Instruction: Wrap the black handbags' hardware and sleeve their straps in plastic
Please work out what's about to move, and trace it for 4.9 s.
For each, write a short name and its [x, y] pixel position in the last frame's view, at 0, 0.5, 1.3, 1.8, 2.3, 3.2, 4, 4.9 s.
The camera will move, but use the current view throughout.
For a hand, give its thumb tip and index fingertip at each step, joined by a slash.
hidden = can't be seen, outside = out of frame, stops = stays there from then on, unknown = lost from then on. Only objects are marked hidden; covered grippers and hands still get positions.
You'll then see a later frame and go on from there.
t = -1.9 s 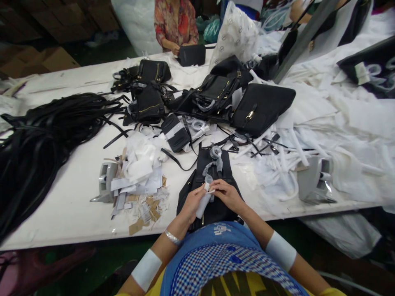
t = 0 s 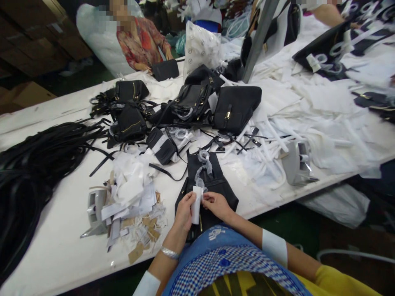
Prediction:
white foam sleeve: [196, 205] [196, 201] [194, 204] [194, 204] [192, 204] [203, 204] stops
flat tan strip: hidden hidden hidden hidden hidden hidden [220, 185] [214, 192]
right hand: [200, 201]/[200, 199] [202, 202]/[201, 199] [196, 200]/[196, 197] [197, 200]/[195, 197] [222, 199]/[222, 187] [227, 165]/[224, 165] [225, 183]/[225, 186] [215, 194]/[218, 195]

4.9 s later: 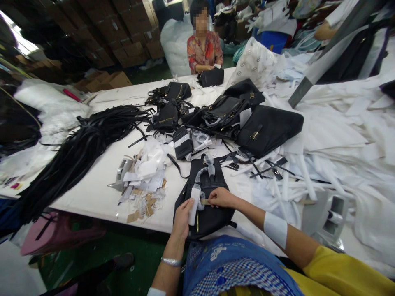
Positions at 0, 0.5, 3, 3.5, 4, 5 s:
white foam sleeve: [194, 206] [194, 207] hidden hidden [201, 209] [201, 217]

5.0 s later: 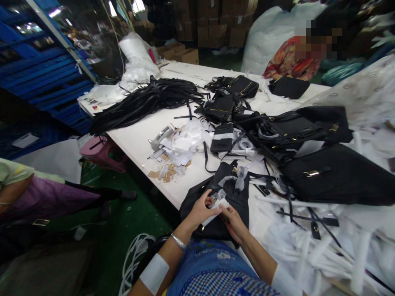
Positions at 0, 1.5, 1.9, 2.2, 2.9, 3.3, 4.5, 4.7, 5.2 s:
white foam sleeve: [214, 213] [211, 208] [210, 208] [211, 208] [213, 203] [214, 202] [209, 204] [208, 201] [207, 197]
left hand: [220, 209]/[211, 190] [215, 203]/[212, 199] [213, 205]/[211, 201] [211, 202]/[211, 204] [211, 202]/[213, 202] [211, 202]/[212, 199] [215, 201]/[216, 198] [212, 196]/[214, 194] [210, 194]/[212, 192]
right hand: [222, 205]/[217, 201] [219, 206]/[217, 201] [213, 205]/[213, 202] [213, 204]/[215, 204] [213, 201]/[216, 205] [213, 200]/[216, 205] [218, 200]/[217, 197] [222, 201]/[221, 198] outside

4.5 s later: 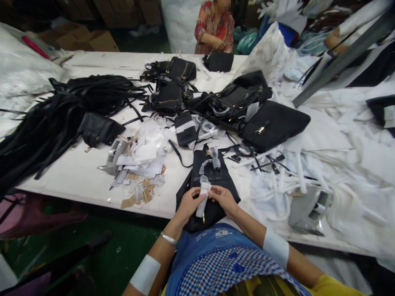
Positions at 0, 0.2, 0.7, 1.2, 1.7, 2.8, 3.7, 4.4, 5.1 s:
white foam sleeve: [202, 200] [201, 197] [206, 192] [210, 195] [209, 196] [201, 198] [205, 199] [208, 199] [204, 187]
left hand: [206, 195]/[205, 190] [202, 191]/[202, 188] [198, 189]/[199, 186] [198, 191]/[199, 189] [198, 191]/[199, 188] [206, 193]/[204, 189] [205, 195]/[205, 191] [205, 194]/[200, 186] [194, 180]/[195, 177]
right hand: [208, 192]/[206, 188] [212, 190]/[210, 188] [331, 226]/[334, 225] [334, 225]/[330, 227] [317, 239]/[316, 240] [208, 191]/[210, 198] [210, 194]/[208, 190] [207, 190]/[207, 190] [248, 203]/[245, 200]

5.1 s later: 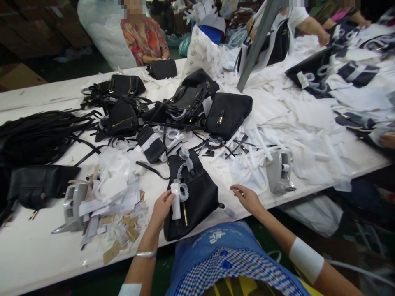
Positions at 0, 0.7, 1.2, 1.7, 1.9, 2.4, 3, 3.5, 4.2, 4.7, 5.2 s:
black handbag with plastic-wrapped handles: [191, 196] [191, 196] [190, 194] [189, 195] [189, 193] [189, 193] [191, 201] [195, 199] [199, 194] [196, 185] [200, 192]
white foam sleeve: [176, 201] [179, 204] [179, 204] [179, 204] [179, 204] [179, 204] [179, 204] [179, 204] [179, 204] [183, 209] [180, 207]
white foam sleeve: hidden [237, 217] [222, 194] [216, 195] [208, 195] [204, 195] [207, 205] [212, 223] [230, 225] [227, 200] [219, 214]
left hand: [174, 194]/[174, 190] [192, 150]/[189, 153] [206, 198]/[204, 194] [203, 195]/[202, 202] [203, 194]/[204, 199] [205, 195]/[204, 191] [205, 204]/[205, 198] [207, 200]/[204, 195] [191, 220]/[178, 212] [185, 210]/[177, 205] [180, 211]/[174, 204]
right hand: [232, 191]/[229, 189] [233, 204]/[223, 202] [221, 202]/[222, 205] [217, 202]/[215, 199] [211, 201]/[210, 196] [213, 198]/[210, 196] [215, 208]/[213, 204] [218, 213]/[214, 200] [225, 197]/[220, 193] [215, 193]/[214, 172] [224, 202]/[224, 198]

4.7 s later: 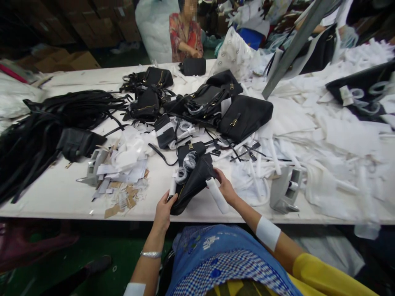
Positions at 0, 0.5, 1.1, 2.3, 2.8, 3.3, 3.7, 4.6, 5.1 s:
black handbag with plastic-wrapped handles: [193, 175] [196, 182] [201, 178] [195, 169] [195, 158] [196, 149] [187, 144] stops
white foam sleeve: [173, 187] [172, 187] [181, 181] stops
white foam sleeve: [217, 196] [207, 206] [233, 207] [210, 176] [210, 176] [210, 176] [212, 175] [207, 172] [192, 178]
left hand: [177, 194]/[172, 188] [173, 192]/[169, 186] [195, 202]/[196, 192] [197, 174]/[199, 174] [199, 162]/[195, 161] [208, 177]/[202, 171] [206, 176]/[202, 176] [207, 169]/[209, 169] [193, 172]/[195, 174]
right hand: [208, 186]/[212, 167] [215, 198]/[216, 194] [220, 200]/[219, 196] [218, 193]/[216, 190] [220, 194]/[217, 190] [221, 197]/[218, 190] [215, 181]/[217, 181] [213, 181]/[214, 181] [202, 181]/[201, 183]

